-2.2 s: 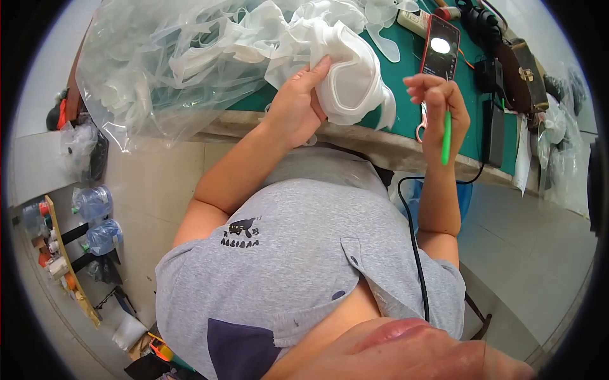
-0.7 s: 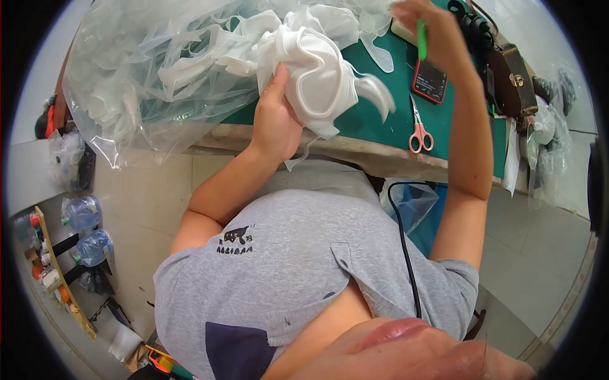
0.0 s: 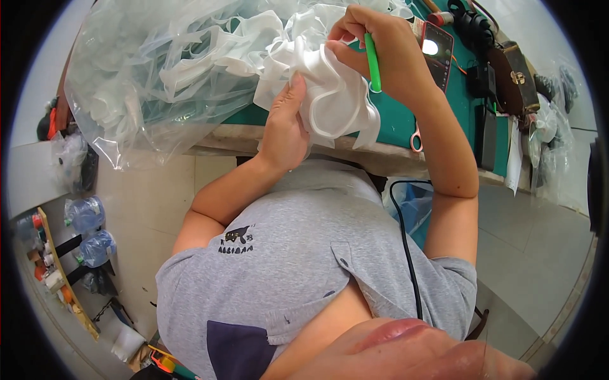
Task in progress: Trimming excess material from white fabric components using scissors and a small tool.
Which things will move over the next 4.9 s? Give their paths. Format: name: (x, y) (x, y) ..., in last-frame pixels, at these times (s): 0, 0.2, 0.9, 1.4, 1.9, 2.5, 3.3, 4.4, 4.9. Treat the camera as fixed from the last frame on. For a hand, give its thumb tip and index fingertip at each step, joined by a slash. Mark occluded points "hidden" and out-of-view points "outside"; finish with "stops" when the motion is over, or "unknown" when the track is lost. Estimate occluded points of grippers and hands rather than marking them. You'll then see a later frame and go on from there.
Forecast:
green-handled trimming tool: (372, 61) (385, 63) (366, 88) (409, 100) (411, 52) (388, 85) (402, 68) (407, 46) (421, 44)
white molded piece with excess trim: (366, 119) (359, 119) (357, 132) (359, 132) (363, 134) (366, 139) (362, 136) (360, 133) (357, 129)
right hand: (339, 44)/(368, 36) (348, 44)/(375, 39) (340, 51)/(353, 48) (365, 54)/(389, 59) (397, 28)/(414, 33) (348, 54)/(362, 49) (364, 34)/(397, 40) (382, 33)/(394, 34) (392, 25)/(409, 32)

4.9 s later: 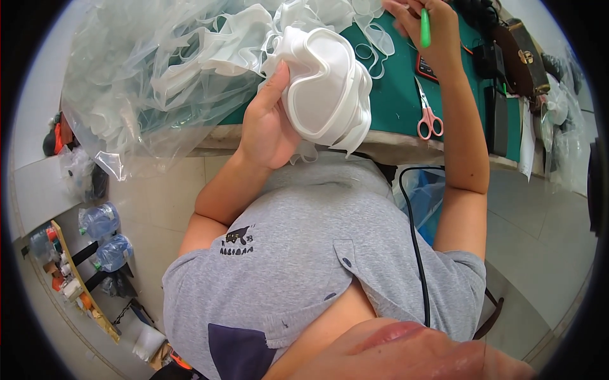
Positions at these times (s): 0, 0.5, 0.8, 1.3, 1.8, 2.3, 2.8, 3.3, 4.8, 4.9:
green-handled trimming tool: (425, 27) (422, 99) (433, 120) (420, 112) (420, 123) (435, 118) (420, 111) (461, 117) (441, 84) (446, 83)
white goggle-shaped piece: (320, 85) (322, 81) (325, 78) (313, 76) (316, 76) (318, 79) (318, 74) (305, 66) (364, 80) (376, 90)
white molded piece with excess trim: (360, 122) (361, 117) (373, 102) (359, 94) (365, 80) (373, 95) (370, 97) (374, 80) (301, 68) (320, 83)
left hand: (279, 61)/(319, 53) (276, 60)/(316, 51) (278, 59)/(316, 48) (251, 57)/(311, 42) (328, 86)/(333, 56) (290, 76)/(331, 54) (302, 80)/(326, 52) (270, 63)/(316, 34) (253, 59)/(315, 44) (264, 60)/(331, 54)
right hand: (392, 6)/(411, 13) (381, 71)/(408, 85) (404, 74)/(426, 95) (380, 86)/(393, 97) (391, 81)/(419, 99) (397, 69)/(423, 92) (378, 69)/(411, 84) (437, 62)/(446, 85) (402, 51)/(423, 68) (414, 44)/(431, 63)

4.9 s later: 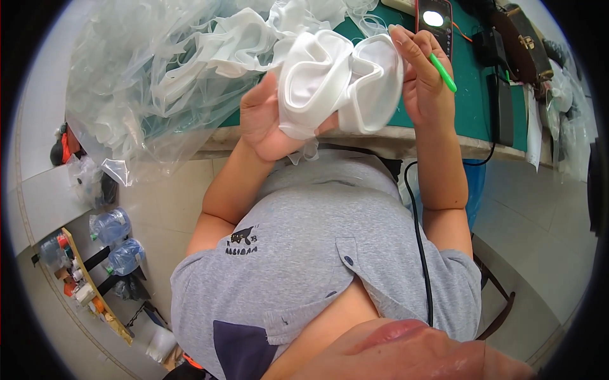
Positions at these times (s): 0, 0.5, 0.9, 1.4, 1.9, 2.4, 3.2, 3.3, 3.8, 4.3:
green-handled trimming tool: (442, 71) (434, 123) (432, 92) (441, 90) (484, 99) (462, 78) stops
pink-handled scissors: (426, 104) (426, 104) (426, 104) (426, 104) (426, 104) (426, 104) (427, 104) (429, 107) (367, 109) (353, 94)
white goggle-shaped piece: (369, 84) (360, 91) (365, 97) (352, 114) (297, 84) (291, 43) (263, 50) (258, 53) (279, 56) (273, 64)
white molded piece with excess trim: (312, 81) (303, 81) (302, 85) (299, 84) (280, 30) (290, 82) (303, 39) (300, 37) (300, 25) (285, 30)
left hand: (253, 63)/(322, 51) (253, 67)/(318, 48) (309, 114)/(322, 54) (230, 92)/(308, 60) (264, 61)/(280, 49) (184, 43)/(282, 36) (286, 70)/(289, 57) (278, 69)/(279, 53) (244, 59)/(283, 34) (275, 67)/(285, 40)
right hand: (404, 33)/(424, 51) (387, 89)/(423, 87) (381, 59)/(406, 72) (404, 47)/(409, 71) (484, 79)/(488, 77) (356, 59)/(340, 48) (433, 119)/(436, 102) (435, 121)/(436, 105) (372, 129)/(363, 100) (355, 117)/(357, 92)

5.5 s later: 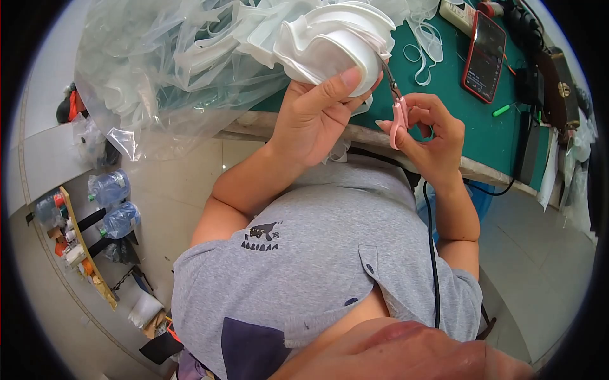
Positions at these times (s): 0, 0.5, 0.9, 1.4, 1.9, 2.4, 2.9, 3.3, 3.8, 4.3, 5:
pink-handled scissors: (398, 103) (403, 105) (431, 75) (467, 28) (463, 107) (486, 127) (450, 134) (427, 133) (428, 131) (428, 131) (465, 121)
white goggle-shaped piece: (328, 59) (333, 58) (339, 60) (365, 86) (364, 78) (373, 84) (356, 89) (345, 87) (346, 88) (345, 88) (356, 86)
white molded piece with excess trim: (354, 23) (365, 31) (368, 32) (348, 42) stops
left hand: (349, 72)/(345, 31) (367, 90)/(367, 43) (376, 98)/(376, 55) (388, 153)/(387, 84) (357, 73)/(380, 48) (345, 70)/(365, 25) (399, 116)/(355, 40) (398, 115)/(334, 30) (399, 121)/(341, 34) (398, 119)/(342, 34) (360, 79)/(351, 39)
right hand: (393, 123)/(401, 99) (404, 126)/(407, 102) (401, 77)/(416, 58) (450, 18)/(465, 9) (424, 112)/(425, 93) (431, 132)/(447, 102) (420, 132)/(436, 111) (423, 138)/(424, 118) (427, 137)/(426, 116) (425, 136)/(426, 116) (403, 130)/(414, 94)

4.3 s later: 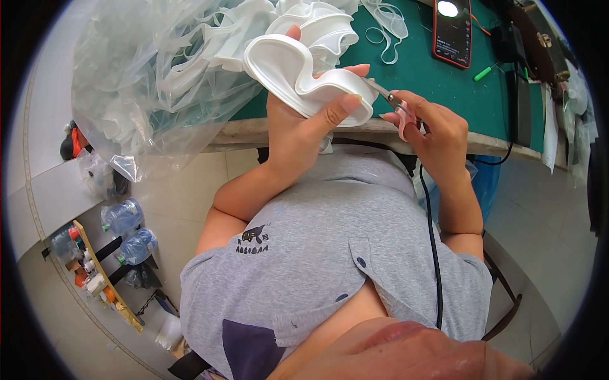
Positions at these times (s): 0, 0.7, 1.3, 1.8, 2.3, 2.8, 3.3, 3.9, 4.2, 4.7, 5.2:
pink-handled scissors: (400, 106) (423, 83) (519, 84) (441, 97) (412, 126) (410, 131) (414, 129) (412, 133) (412, 132) (409, 135) (415, 133)
white goggle-shaped piece: (304, 82) (313, 77) (437, 98) (354, 126) (358, 131) (358, 132) (357, 134) (357, 136) (358, 138) (358, 141) (357, 143)
left hand: (358, 99)/(296, 34) (312, 70)/(305, 36) (223, 67)/(204, 60) (375, 137)/(369, 109) (379, 141)/(377, 112) (376, 144)/(375, 113) unknown
right hand: (404, 114)/(399, 93) (368, 109)/(374, 72) (465, 94)/(460, 63) (408, 102)/(411, 81) (416, 139)/(401, 117) (416, 144)/(403, 119) (412, 146)/(403, 123) (421, 144)/(404, 122) (421, 145)/(405, 124) (423, 149)/(402, 125) (423, 146)/(408, 122)

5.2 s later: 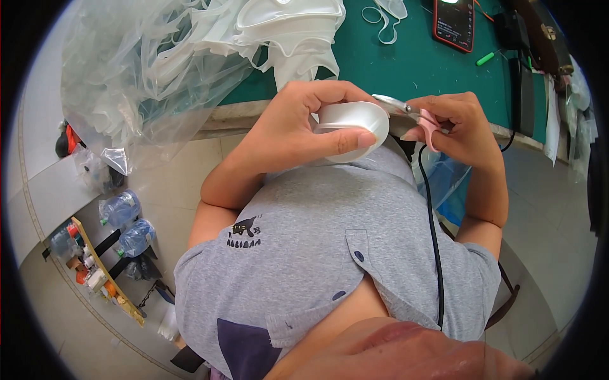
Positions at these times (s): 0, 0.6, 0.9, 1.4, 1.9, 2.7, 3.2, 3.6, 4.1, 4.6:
green-handled trimming tool: (485, 59) (485, 59) (485, 59) (485, 59) (485, 59) (521, 99) (448, 119) (471, 118) (460, 110) (526, 109)
pink-handled scissors: (417, 115) (412, 120) (416, 116) (437, 61) (422, 66) stops
white goggle-shaped piece: (353, 126) (354, 128) (354, 128) (358, 81) (367, 88) (370, 78) (361, 73) (369, 75) (362, 66) (400, 58)
right hand: (424, 131)/(408, 105) (415, 139)/(401, 109) (421, 135)/(404, 103) (437, 74)/(441, 55) (500, 71)/(495, 50) (495, 81)/(500, 73) (415, 103)/(409, 82) (427, 83)/(425, 75) (401, 79)/(422, 65) (487, 48)/(504, 70)

